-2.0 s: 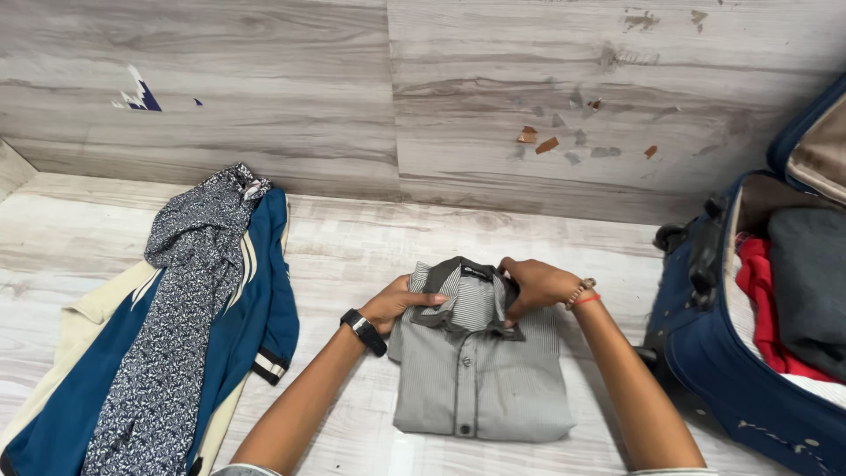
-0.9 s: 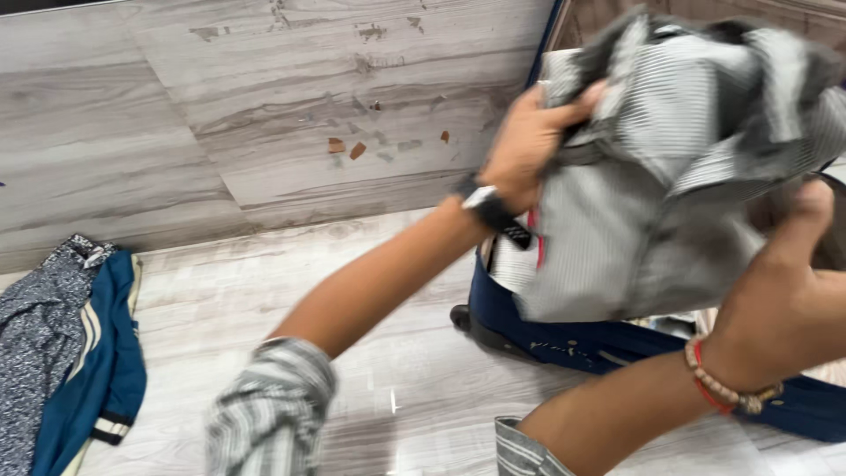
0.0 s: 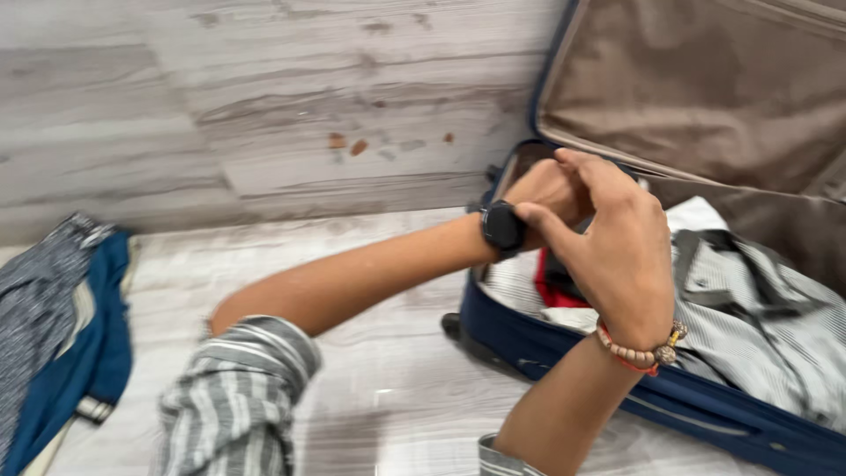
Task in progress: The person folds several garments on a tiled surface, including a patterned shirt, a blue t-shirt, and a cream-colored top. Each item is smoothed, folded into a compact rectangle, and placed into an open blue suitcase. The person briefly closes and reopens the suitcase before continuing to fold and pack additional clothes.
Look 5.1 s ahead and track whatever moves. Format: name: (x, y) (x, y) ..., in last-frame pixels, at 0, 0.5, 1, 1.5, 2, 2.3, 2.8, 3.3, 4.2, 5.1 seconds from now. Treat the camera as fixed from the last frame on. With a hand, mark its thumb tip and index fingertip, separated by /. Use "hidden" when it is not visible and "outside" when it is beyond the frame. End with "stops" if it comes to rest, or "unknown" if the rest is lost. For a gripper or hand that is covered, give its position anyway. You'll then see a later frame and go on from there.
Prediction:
black-and-white patterned trousers: (33, 324) (33, 324) (33, 324) (33, 324) (33, 324) (33, 324) (33, 324) outside (115, 341) (229, 317)
left hand: (592, 229)/(589, 218) (307, 303)/(306, 294) (291, 328)/(288, 310) (167, 290)/(158, 274) (272, 303)/(262, 285) (134, 279)/(107, 254) (88, 291)/(81, 292) (101, 286)/(89, 287) (297, 352)/(304, 350) (276, 245)/(287, 286)
right hand: (522, 208)/(562, 153) (202, 352)/(213, 310) (215, 397)/(196, 358) (265, 303)/(270, 278) (199, 387)/(203, 348) (246, 336)/(250, 312) (255, 325)/(258, 317) (255, 324)/(258, 318) (271, 287)/(263, 292) (297, 209)/(306, 168)

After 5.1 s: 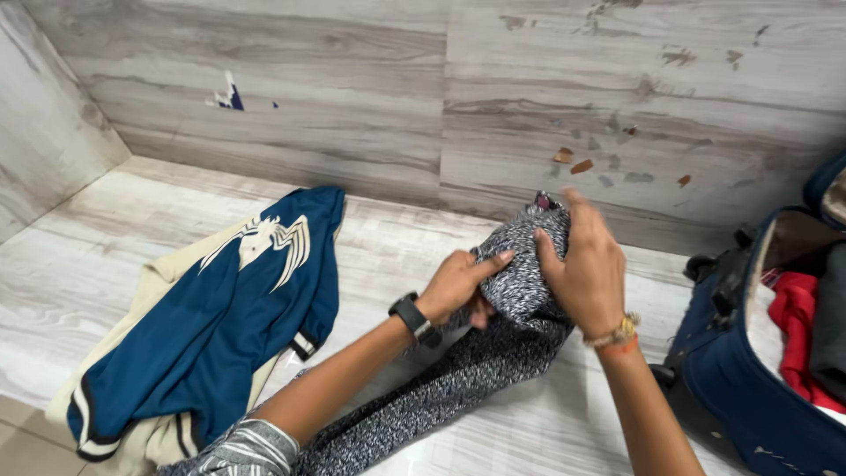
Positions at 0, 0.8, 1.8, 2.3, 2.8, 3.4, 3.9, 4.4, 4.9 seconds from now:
black-and-white patterned trousers: (509, 331) (440, 137) (371, 323) (346, 288) (349, 270) (362, 290) (350, 264) (376, 276) (376, 290)
left hand: (503, 256)/(491, 297) (208, 35)/(229, 61) (414, 257)/(397, 238) (332, 186)/(317, 153) (454, 326)/(451, 291) (440, 326)/(447, 285) (391, 279)/(406, 263) (387, 323)/(391, 282) (385, 339)/(399, 319)
right hand: (543, 230)/(567, 193) (573, 279)/(593, 245) (498, 325)/(488, 304) (561, 311)/(548, 280) (541, 340)/(527, 307) (578, 301)/(584, 280) (542, 307)/(533, 283) (612, 280)/(599, 241) (622, 263)/(610, 240)

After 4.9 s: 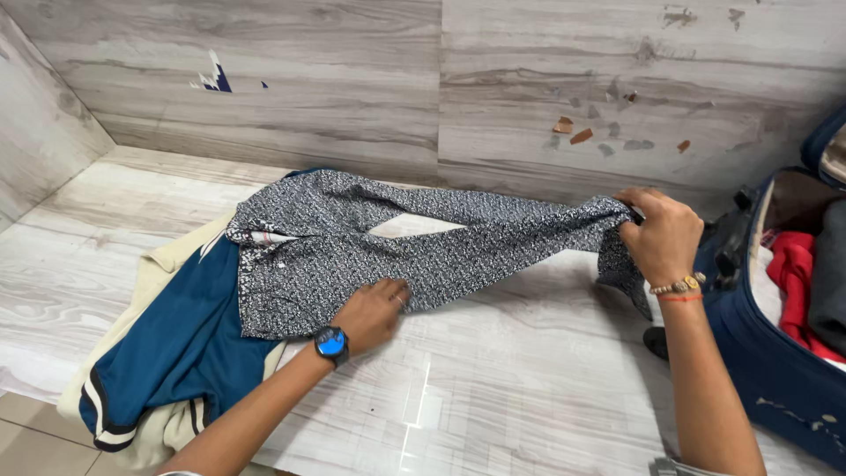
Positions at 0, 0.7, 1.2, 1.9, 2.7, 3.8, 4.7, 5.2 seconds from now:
black-and-white patterned trousers: (383, 262) (387, 292) (387, 260) (406, 289) (424, 279) (403, 312) (338, 259) (327, 260)
left hand: (393, 313)/(406, 292) (290, 283)/(323, 274) (305, 269)/(336, 251) (372, 229)/(376, 224) (347, 226)/(352, 198) (326, 284)/(301, 261) (263, 224)/(269, 220) (500, 280)/(489, 235)
right hand: (631, 220)/(618, 197) (599, 264)/(584, 237) (629, 234)/(626, 216) (515, 256)/(513, 229) (574, 241)/(578, 218) (588, 293)/(585, 270) (514, 250)/(515, 249) (512, 243)/(521, 224)

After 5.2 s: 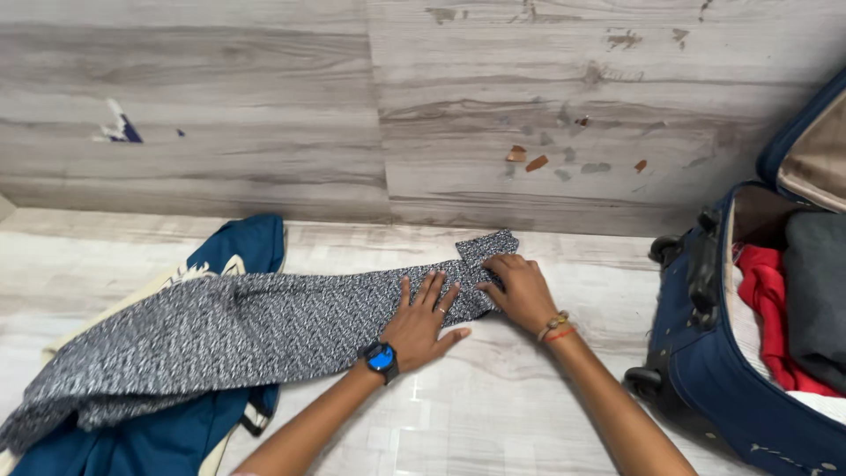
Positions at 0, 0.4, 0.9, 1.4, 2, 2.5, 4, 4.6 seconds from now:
black-and-white patterned trousers: (278, 331) (285, 329) (281, 332) (289, 334) (290, 335) (291, 333) (287, 342) (449, 319)
left hand: (468, 330)/(453, 281) (462, 323)/(459, 287) (461, 324)/(459, 293) (462, 325)/(455, 290) (443, 301)/(437, 272) (452, 308)/(439, 269) (372, 278)/(414, 287) (360, 252)/(397, 263)
right hand: (478, 286)/(485, 265) (507, 273)/(510, 260) (474, 284)/(464, 271) (574, 260)/(577, 261) (514, 284)/(520, 277) (534, 233)/(543, 237) (468, 288)/(497, 265) (595, 252)/(605, 238)

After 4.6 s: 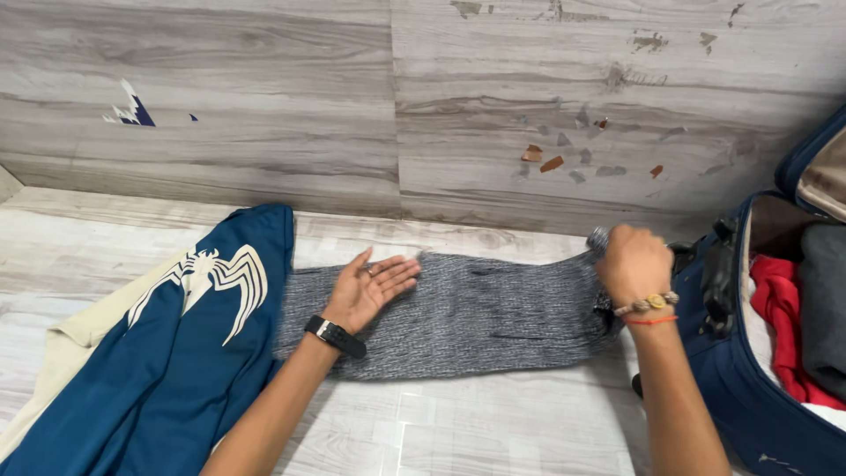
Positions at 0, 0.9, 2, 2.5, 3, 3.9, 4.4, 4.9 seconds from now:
black-and-white patterned trousers: (456, 317) (460, 315) (497, 309) (568, 293) outside outside hidden hidden
left hand: (368, 245)/(403, 258) (435, 298)/(447, 288) (454, 318)/(438, 283) (473, 293)/(490, 280) (829, 298)/(817, 280) outside (439, 301)/(454, 285) (331, 328)/(309, 292)
right hand: (603, 260)/(615, 246) (522, 301)/(556, 280) (520, 287)/(554, 251) (590, 252)/(579, 186) outside outside (490, 349)/(480, 282) (444, 333)/(446, 300)

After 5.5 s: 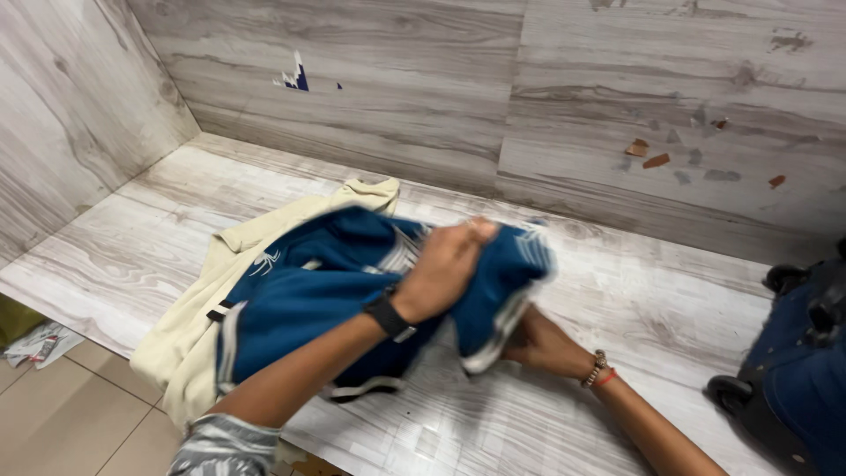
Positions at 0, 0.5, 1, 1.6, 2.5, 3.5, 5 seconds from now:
blue spider-logo t-shirt: (370, 297) (570, 246) (524, 313) (526, 296) (474, 317) (510, 283) (524, 293)
left hand: (484, 231)/(488, 241) (456, 179)/(484, 175) (446, 241)/(440, 226) (477, 199)/(478, 190) (514, 386)/(495, 333) (514, 246)/(506, 216) (495, 266)/(476, 229)
right hand: (503, 342)/(508, 291) (662, 267)/(735, 193) (616, 328)/(627, 273) (619, 299)/(633, 271) (452, 276)/(455, 241) (558, 246)/(578, 223) (699, 250)/(717, 227)

